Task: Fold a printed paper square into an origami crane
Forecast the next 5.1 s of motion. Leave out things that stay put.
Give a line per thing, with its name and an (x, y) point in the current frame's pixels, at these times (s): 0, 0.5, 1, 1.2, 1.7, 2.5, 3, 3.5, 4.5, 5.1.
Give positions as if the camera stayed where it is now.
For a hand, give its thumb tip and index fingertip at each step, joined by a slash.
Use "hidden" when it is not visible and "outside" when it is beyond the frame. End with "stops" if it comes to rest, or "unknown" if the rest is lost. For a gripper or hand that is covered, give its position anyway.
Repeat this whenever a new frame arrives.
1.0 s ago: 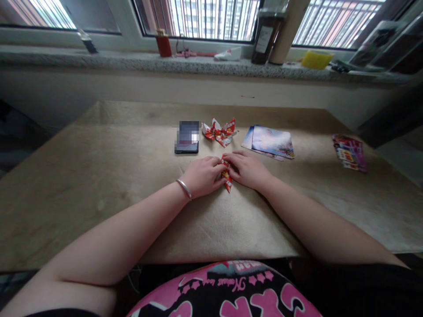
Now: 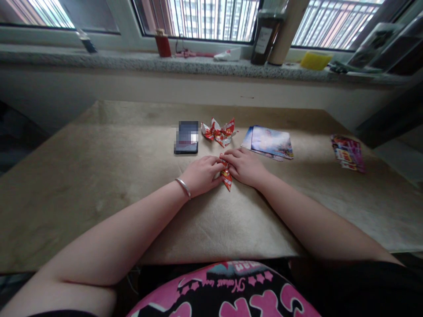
left hand: (225, 177)/(226, 170) (224, 177)/(226, 170) (220, 175)/(224, 170) (222, 176)/(224, 171) (219, 173)/(221, 171) (219, 173)/(220, 172) (219, 175)/(220, 172) (219, 174)/(221, 172) (219, 169)/(218, 169) (220, 168)/(218, 169)
right hand: (228, 166)/(220, 158) (229, 166)/(221, 156) (231, 170)/(226, 172) (231, 171)/(225, 173) (228, 174)/(225, 173) (228, 174)/(223, 174) (230, 171)/(225, 173) (229, 171)/(226, 173) (228, 170)/(226, 170) (228, 170)/(228, 170)

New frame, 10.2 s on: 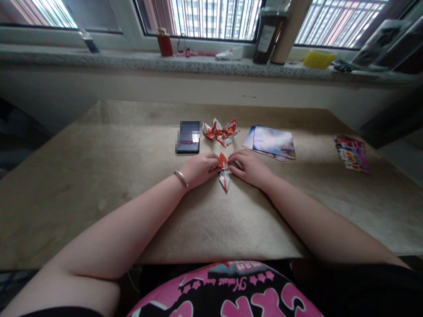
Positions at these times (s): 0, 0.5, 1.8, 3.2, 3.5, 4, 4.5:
left hand: (221, 170)/(220, 170) (220, 167)/(221, 168) (221, 167)/(221, 166) (216, 168)/(221, 169) (218, 169)/(219, 171) (218, 171)/(219, 171) (220, 179)/(219, 172)
right hand: (229, 168)/(227, 165) (226, 169)/(226, 162) (228, 169)/(229, 169) (228, 174)/(224, 173) (227, 175)/(224, 173) (228, 173)/(225, 175) (229, 171)/(228, 172)

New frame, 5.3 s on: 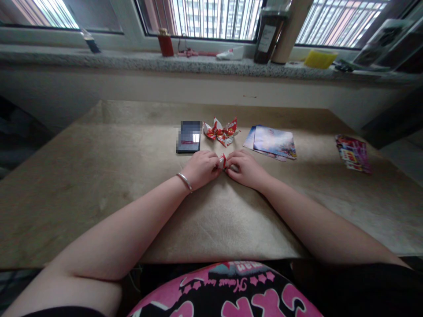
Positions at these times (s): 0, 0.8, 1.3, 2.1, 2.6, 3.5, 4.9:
left hand: (219, 169)/(217, 170) (220, 166)/(217, 169) (220, 167)/(216, 168) (220, 167)/(219, 167) (221, 167)/(221, 168) (210, 173)/(221, 173) (220, 171)/(218, 171)
right hand: (227, 171)/(226, 171) (226, 167)/(228, 170) (225, 165)/(229, 169) (225, 165)/(228, 162) (225, 166)/(227, 162) (229, 172)/(226, 173) (227, 174)/(230, 173)

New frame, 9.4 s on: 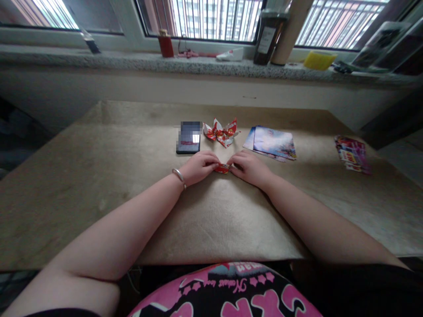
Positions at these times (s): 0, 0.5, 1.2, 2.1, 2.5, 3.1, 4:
left hand: (219, 165)/(220, 168) (219, 167)/(221, 169) (222, 168)/(220, 169) (219, 173)/(220, 172) (221, 174)/(220, 174) (212, 172)/(215, 174) (217, 171)/(216, 169)

